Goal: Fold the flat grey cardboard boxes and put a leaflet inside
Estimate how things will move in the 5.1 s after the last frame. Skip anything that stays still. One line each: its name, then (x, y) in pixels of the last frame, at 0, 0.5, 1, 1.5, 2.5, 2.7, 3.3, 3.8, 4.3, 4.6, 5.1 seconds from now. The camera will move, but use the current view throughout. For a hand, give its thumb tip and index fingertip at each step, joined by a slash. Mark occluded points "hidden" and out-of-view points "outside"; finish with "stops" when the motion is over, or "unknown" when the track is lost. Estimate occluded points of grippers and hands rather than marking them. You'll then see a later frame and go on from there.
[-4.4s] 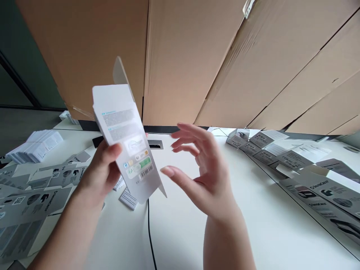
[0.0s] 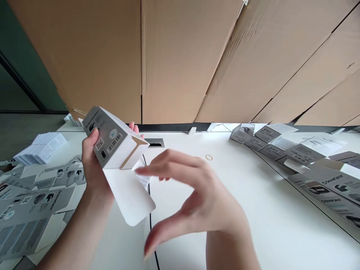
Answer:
grey SilverCrest cardboard box: hidden (108, 146) (102, 145) (92, 143) (105, 146) (108, 147) (121, 149) (114, 151) (113, 150) (111, 155) (115, 158)
right hand: (132, 231)/(138, 174) (137, 164)/(148, 146) (120, 166)/(138, 144) (130, 170)/(140, 159) (142, 166)/(143, 167) (141, 170)/(145, 173) (138, 176)/(156, 167) (141, 187)/(147, 182) (136, 185)/(154, 170) (133, 196)/(155, 176) (138, 210)/(164, 172)

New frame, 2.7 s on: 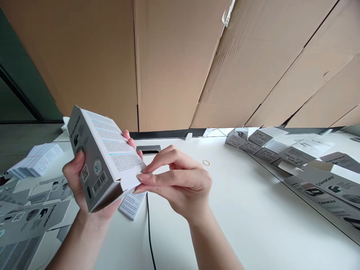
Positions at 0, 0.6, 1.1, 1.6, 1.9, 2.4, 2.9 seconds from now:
grey SilverCrest cardboard box: (105, 157) (117, 159) (110, 162) (109, 161) (107, 166) (111, 169) (112, 164)
left hand: (81, 143)/(111, 127) (96, 141)/(120, 130) (83, 146)/(111, 127) (81, 145)/(109, 125) (74, 151)/(106, 125) (75, 157)/(110, 130) (91, 154)/(117, 130)
right hand: (136, 182)/(138, 186) (133, 188)/(149, 178) (135, 199)/(141, 194) (130, 198)/(146, 182) (127, 209)/(146, 189) (131, 224)/(157, 184) (128, 192)/(156, 171)

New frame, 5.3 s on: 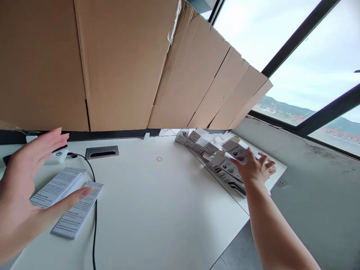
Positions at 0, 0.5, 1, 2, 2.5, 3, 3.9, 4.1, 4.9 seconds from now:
grey SilverCrest cardboard box: (237, 152) (222, 157) stops
grey SilverCrest cardboard box: hidden hidden hidden outside (77, 165) (89, 166) (65, 201) (77, 215) (44, 169)
right hand: (231, 151)/(243, 151) (203, 162)/(205, 162) (106, 188)/(108, 192) outside/(19, 169) (32, 253)/(90, 127) (37, 226)/(108, 126) (110, 180)/(117, 172) (112, 180)/(104, 185) (59, 231)/(102, 127)

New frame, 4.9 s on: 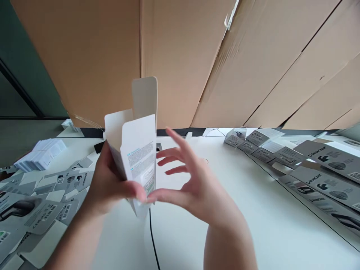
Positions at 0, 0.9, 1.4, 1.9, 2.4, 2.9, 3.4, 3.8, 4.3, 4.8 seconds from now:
grey SilverCrest cardboard box: (135, 154) (109, 148) (118, 136) (159, 158) (124, 150) (130, 152) (116, 147) (116, 152) (111, 144) (125, 150)
left hand: (148, 184)/(133, 137) (93, 127)/(104, 131) (143, 145)/(124, 132) (152, 161)/(147, 138) (116, 130)/(124, 132) (131, 134)/(135, 137) (88, 140)/(107, 132) (86, 136)/(108, 130) (84, 133)/(116, 128) (105, 133)/(121, 134)
right hand: (141, 200)/(167, 124) (172, 168)/(169, 135) (140, 181)/(144, 140) unknown

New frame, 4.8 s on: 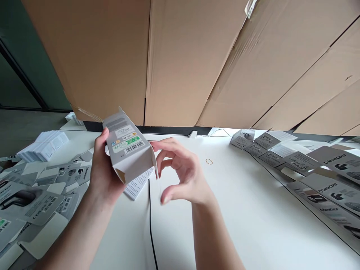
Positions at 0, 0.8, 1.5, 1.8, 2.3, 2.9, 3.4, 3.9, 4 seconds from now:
grey SilverCrest cardboard box: (128, 146) (111, 138) (118, 141) (125, 143) (135, 147) (80, 121) (127, 141) (148, 157) (147, 152)
folded white leaflet: (138, 184) (138, 184) (138, 184) (138, 184) (138, 181) (138, 180) (199, 142) hidden hidden
left hand: (108, 127)/(124, 129) (89, 121)/(104, 123) (100, 127)/(115, 129) (109, 125)/(121, 130) (121, 127)/(133, 129) (122, 141)/(97, 126) (127, 160)/(119, 126) (145, 175)/(145, 139) (147, 172)/(143, 136)
right hand: (152, 215)/(153, 147) (152, 187)/(155, 162) (123, 181)/(154, 160) (129, 189)/(153, 169) (126, 191)/(161, 148) (141, 183)/(148, 167) (206, 148)/(222, 150) (177, 146)/(192, 126) (176, 148)/(195, 116)

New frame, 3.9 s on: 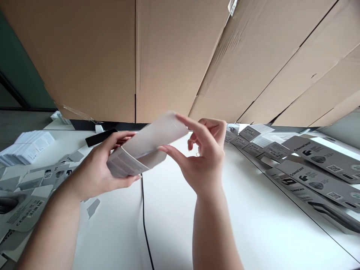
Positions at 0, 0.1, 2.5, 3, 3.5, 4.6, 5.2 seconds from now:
grey SilverCrest cardboard box: hidden hidden hidden hidden hidden (71, 149) (138, 141)
right hand: (166, 140)/(179, 119) (164, 141)/(182, 110) (146, 178)/(147, 176) (139, 182)/(145, 177) (148, 178)/(149, 177) (147, 177)/(149, 177) (154, 132)/(149, 145)

